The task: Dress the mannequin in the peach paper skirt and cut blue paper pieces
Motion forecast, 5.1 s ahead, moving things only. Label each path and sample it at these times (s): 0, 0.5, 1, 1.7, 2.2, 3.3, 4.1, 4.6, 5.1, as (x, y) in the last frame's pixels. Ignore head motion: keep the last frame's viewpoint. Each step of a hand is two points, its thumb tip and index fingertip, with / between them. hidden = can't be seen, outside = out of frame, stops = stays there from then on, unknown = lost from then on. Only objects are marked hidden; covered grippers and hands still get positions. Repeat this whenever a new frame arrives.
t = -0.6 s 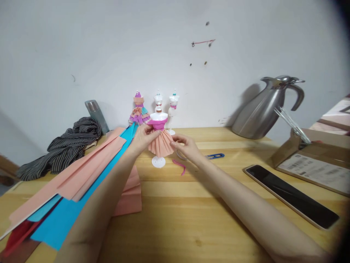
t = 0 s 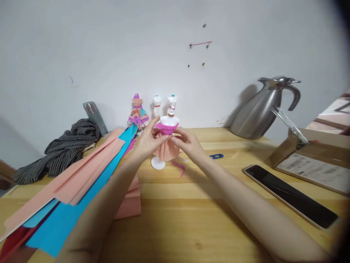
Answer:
small white mannequin with magenta top and peach paper skirt: (166, 139) (179, 136) (188, 132) (190, 134) (190, 133) (189, 132) (185, 134) (176, 143) (172, 143)
left hand: (171, 136)/(165, 119) (164, 133)/(161, 127) (163, 133)/(173, 149) (172, 139)/(171, 146) (172, 141)/(171, 147) (177, 144)/(173, 149) (163, 138)/(162, 145) (176, 138)/(169, 139) (174, 139)/(168, 138)
right hand: (170, 138)/(165, 130) (184, 130)/(179, 125) (195, 124)/(188, 120) (198, 125)/(189, 121) (197, 124)/(189, 121) (196, 123)/(190, 121) (191, 125)/(186, 124) (180, 134)/(176, 133) (176, 137)/(171, 135)

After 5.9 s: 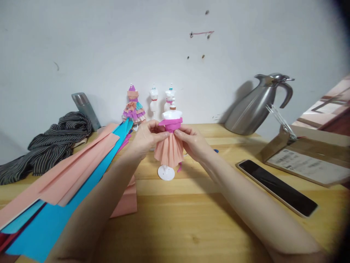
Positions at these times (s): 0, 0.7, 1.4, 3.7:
small white mannequin with magenta top and peach paper skirt: (170, 140) (169, 139) (168, 139) (175, 131)
left hand: (171, 135)/(166, 132) (168, 135)/(166, 131) (170, 133)/(166, 128) (146, 146)/(150, 148)
right hand: (174, 133)/(169, 130) (172, 134)/(170, 136) (178, 128)/(169, 131) (177, 129)/(177, 128)

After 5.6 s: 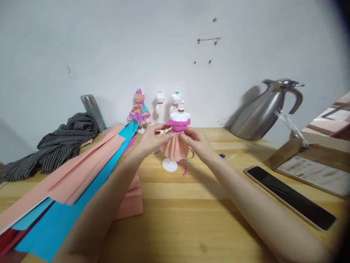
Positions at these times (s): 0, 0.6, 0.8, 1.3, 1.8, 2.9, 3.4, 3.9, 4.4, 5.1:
small white mannequin with magenta top and peach paper skirt: (176, 139) (176, 139) (184, 134) (199, 124) (200, 124) (178, 138) (175, 136) (162, 127) (159, 127) (158, 128)
right hand: (179, 135)/(174, 134) (179, 135)/(174, 130) (186, 128)/(184, 128) (202, 116)/(202, 121) (204, 116)/(203, 120) (181, 133)/(177, 132) (187, 131)/(177, 133) (177, 152)/(172, 150) (167, 154)/(167, 150) (170, 146)/(176, 148)

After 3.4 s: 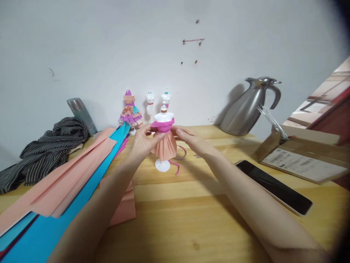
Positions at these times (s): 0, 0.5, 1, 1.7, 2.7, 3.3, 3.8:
small white mannequin with magenta top and peach paper skirt: (164, 137) (151, 129) (148, 129) (147, 130) (147, 131) (148, 131) (149, 132)
left hand: (166, 133)/(164, 128) (153, 126)/(149, 123) (150, 124)/(146, 119) (148, 127)/(146, 119) (147, 127)/(145, 120) (149, 127)/(146, 120) (150, 128)/(148, 122)
right hand: (175, 132)/(166, 134) (167, 153)/(163, 151) (158, 155)/(158, 151) (161, 147)/(167, 149) (154, 158)/(157, 157) (157, 153)/(159, 155) (156, 151)/(162, 154)

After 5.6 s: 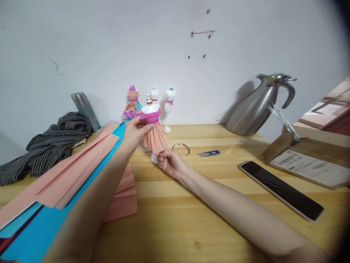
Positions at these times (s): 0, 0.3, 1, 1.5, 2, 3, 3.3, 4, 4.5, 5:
small white mannequin with magenta top and peach paper skirt: (154, 129) (154, 130) (155, 130) (158, 130) (158, 130) (157, 131) (159, 133) (164, 135) (169, 137) (181, 131)
left hand: (155, 126)/(153, 119) (155, 125)/(153, 119) (155, 125)/(154, 119) (159, 127)/(157, 122) (159, 127)/(157, 121) (158, 126)/(156, 121) (159, 129)/(159, 123) (162, 131)/(161, 116) (168, 136)/(163, 112) (152, 123)/(154, 131)

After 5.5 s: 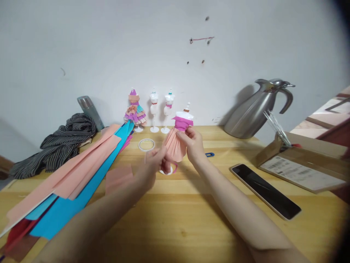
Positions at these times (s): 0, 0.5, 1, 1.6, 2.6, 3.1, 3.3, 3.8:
small white mannequin with magenta top and peach paper skirt: (178, 137) (183, 135) (180, 135) (178, 137) (175, 138) (168, 144) (164, 145) (145, 134)
left hand: (168, 146)/(168, 160) (182, 156)/(176, 160) (179, 156)/(175, 159) (182, 160)/(177, 164) (192, 210)/(172, 209) (166, 145)/(164, 137) (166, 144)/(163, 136) (143, 129)/(141, 123)
right hand: (177, 132)/(179, 133) (182, 129)/(185, 131) (180, 130)/(182, 131) (177, 132)/(178, 132) (174, 134)/(175, 133) (166, 141)/(164, 138) (162, 144)/(162, 143) (168, 138)/(167, 143)

